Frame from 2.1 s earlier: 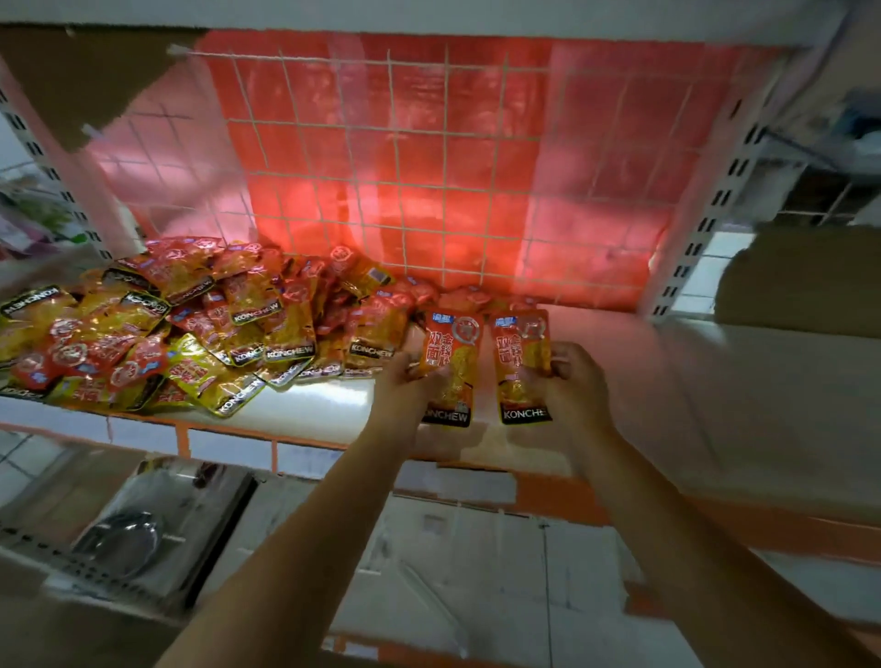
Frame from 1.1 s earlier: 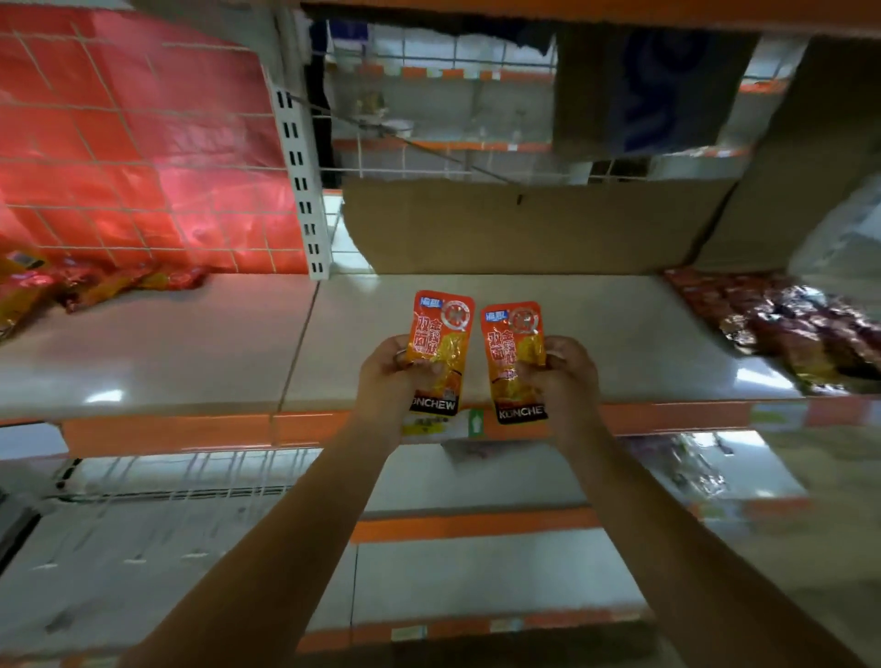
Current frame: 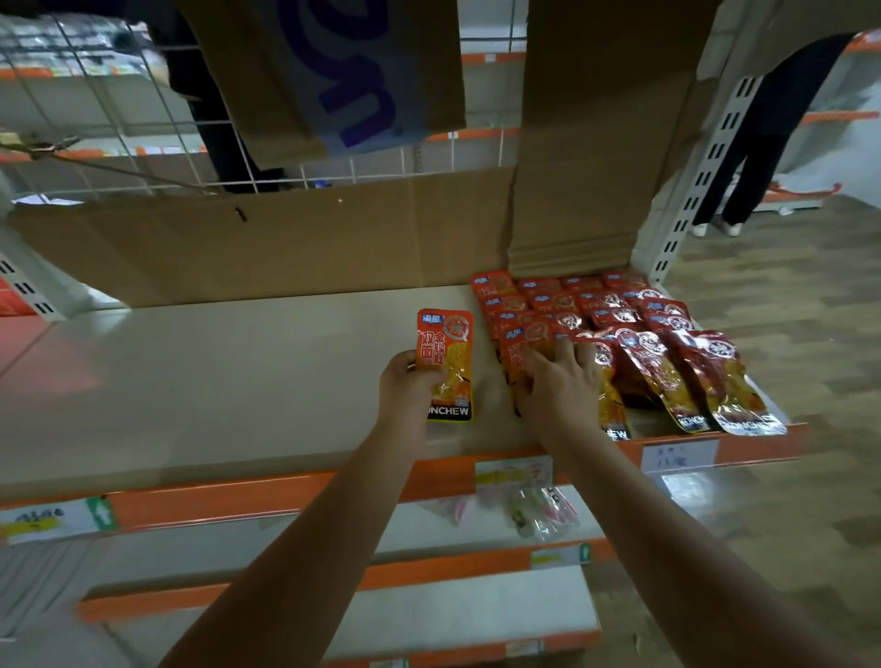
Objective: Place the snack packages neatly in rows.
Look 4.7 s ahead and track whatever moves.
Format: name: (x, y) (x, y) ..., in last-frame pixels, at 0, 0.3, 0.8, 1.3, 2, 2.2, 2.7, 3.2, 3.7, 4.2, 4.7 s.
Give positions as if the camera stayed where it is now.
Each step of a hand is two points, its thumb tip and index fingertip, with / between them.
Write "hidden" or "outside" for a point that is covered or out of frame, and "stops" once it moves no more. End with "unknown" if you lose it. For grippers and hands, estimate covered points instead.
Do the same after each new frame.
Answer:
red and yellow snack packet: (445, 364) (452, 367) (527, 372) (545, 389) (517, 399) stops
red and yellow snack packet: (526, 358) (525, 358) (574, 360) (579, 367) (603, 375) stops
left hand: (449, 373)/(439, 353) (452, 375)/(443, 355) (516, 375)/(498, 341) (540, 389)/(509, 353) (399, 386)/(392, 335) (287, 400)/(278, 352) outside outside outside outside outside
right hand: (521, 374)/(522, 343) (516, 373)/(517, 341) (564, 374)/(564, 349) (572, 389)/(572, 367) (452, 390)/(429, 368) (341, 398)/(328, 377) outside outside outside outside outside

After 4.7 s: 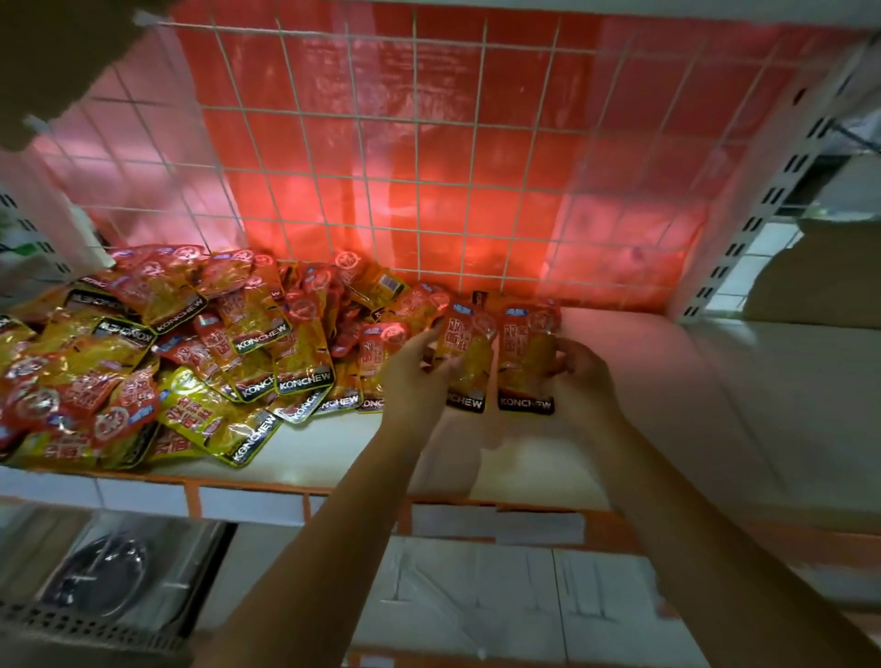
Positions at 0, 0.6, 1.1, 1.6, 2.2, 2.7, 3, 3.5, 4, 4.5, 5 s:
red and yellow snack packet: (465, 358) (799, 411) outside outside outside outside outside outside outside outside outside
red and yellow snack packet: (527, 358) (837, 406) outside outside outside outside outside outside outside stops
left hand: (457, 352)/(444, 319) (776, 429)/(780, 414) outside outside outside outside outside outside outside outside outside
right hand: (524, 379)/(541, 338) (842, 442)/(848, 401) outside outside outside outside outside outside outside outside outside

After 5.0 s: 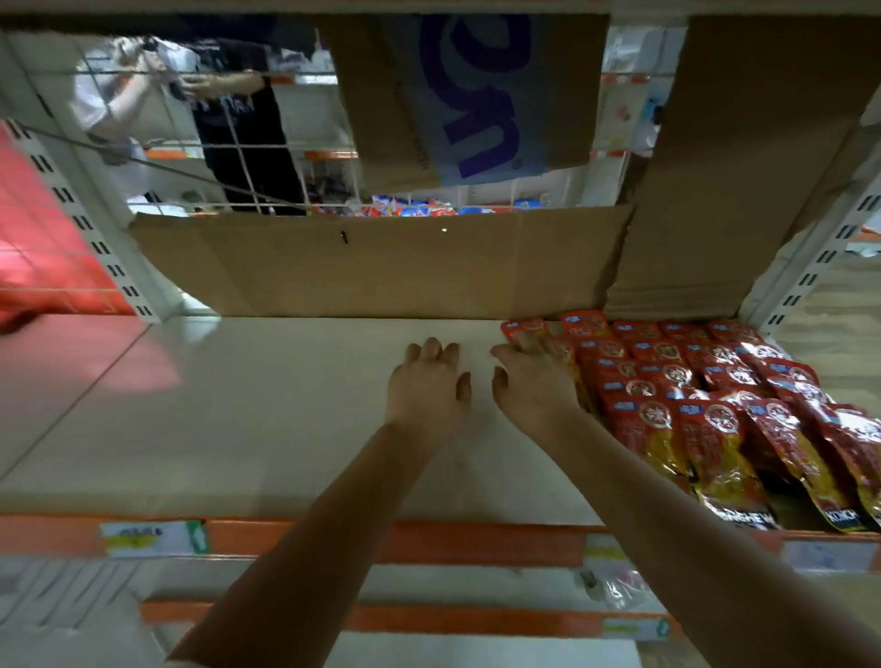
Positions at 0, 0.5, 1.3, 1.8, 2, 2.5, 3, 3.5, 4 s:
left hand: (470, 365)/(454, 337) (183, 388)/(182, 359) outside outside outside outside outside outside outside
right hand: (500, 367)/(495, 345) (228, 384)/(233, 361) outside outside outside outside outside outside outside

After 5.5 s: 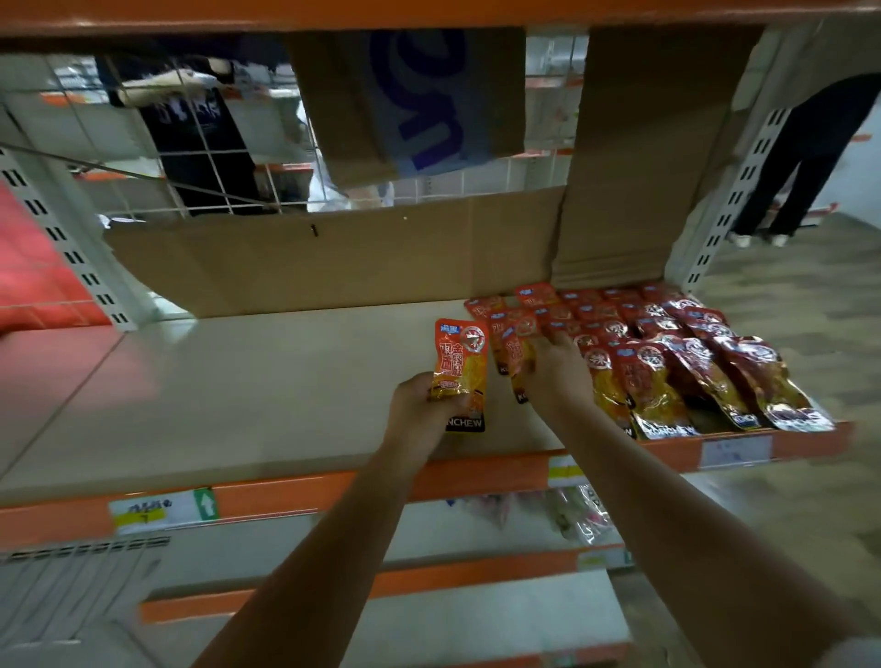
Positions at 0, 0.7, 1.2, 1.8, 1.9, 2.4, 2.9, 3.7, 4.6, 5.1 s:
red and yellow snack packet: (460, 375) (506, 377) (531, 377) (534, 387) (534, 389) (533, 390) (518, 390) stops
red and yellow snack packet: (520, 355) (528, 347) (522, 332) (522, 332) (522, 332) (522, 332) hidden hidden hidden hidden
left hand: (468, 395)/(465, 378) (519, 390)/(498, 360) (534, 384)/(498, 345) (493, 328)/(481, 322) (498, 323)/(478, 313) (509, 323)/(493, 295) (463, 334)/(453, 304) outside outside outside
right hand: (533, 359)/(530, 330) (558, 366)/(554, 353) (584, 374)/(575, 353) (567, 377)/(556, 366) (559, 375)/(555, 364) (544, 375)/(530, 368) (497, 363)/(482, 365) outside outside outside

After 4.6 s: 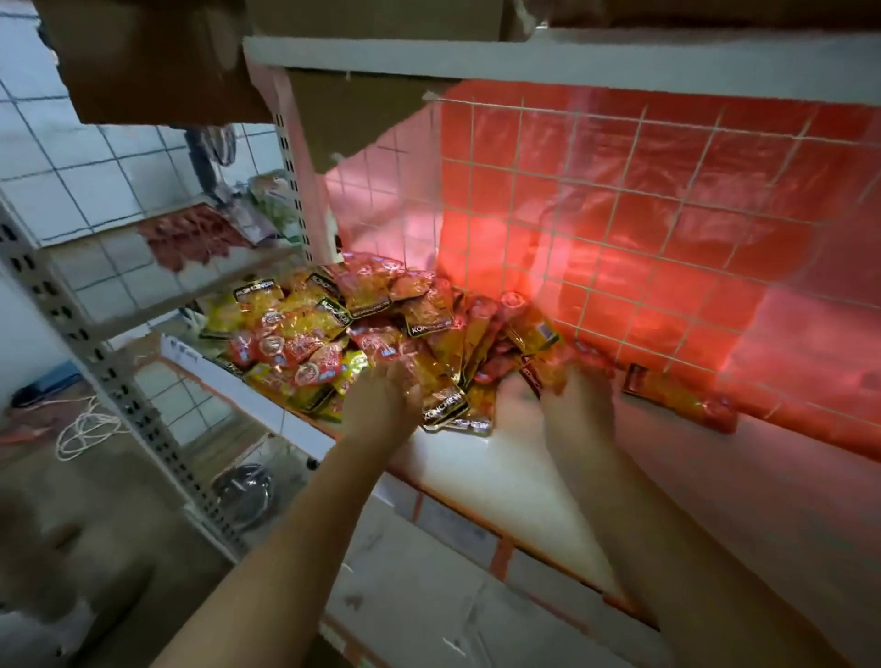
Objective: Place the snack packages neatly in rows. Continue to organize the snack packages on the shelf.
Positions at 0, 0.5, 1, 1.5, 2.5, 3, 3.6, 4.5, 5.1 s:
red and yellow snack packet: (429, 386) (427, 378) (465, 424) (737, 565) hidden hidden hidden hidden hidden
red and yellow snack packet: (557, 365) (566, 375) (540, 464) (865, 638) hidden hidden hidden hidden hidden
left hand: (416, 385)/(401, 365) (438, 396)/(407, 314) (461, 421)/(455, 384) (732, 589)/(741, 541) outside unknown
right hand: (548, 390)/(556, 369) (540, 373)/(582, 367) (539, 470)/(547, 456) (835, 632)/(846, 607) unknown

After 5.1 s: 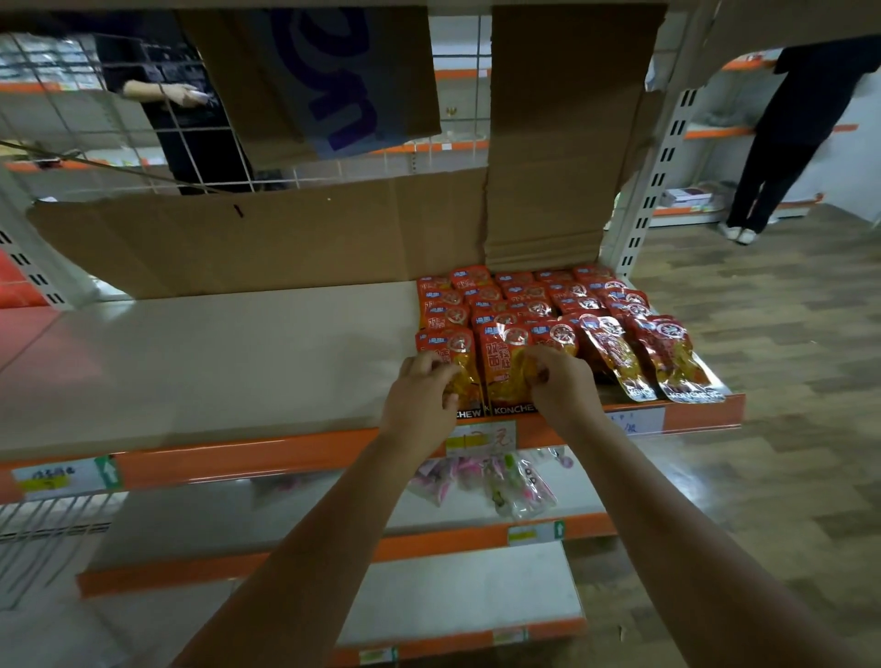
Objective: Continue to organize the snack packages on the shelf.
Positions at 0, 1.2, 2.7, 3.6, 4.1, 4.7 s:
red and yellow snack packet: (508, 368) (487, 369) hidden hidden hidden hidden
left hand: (455, 386)/(458, 356) (291, 392)/(296, 365) outside outside outside outside
right hand: (541, 381)/(521, 346) (350, 377)/(338, 359) outside outside outside outside

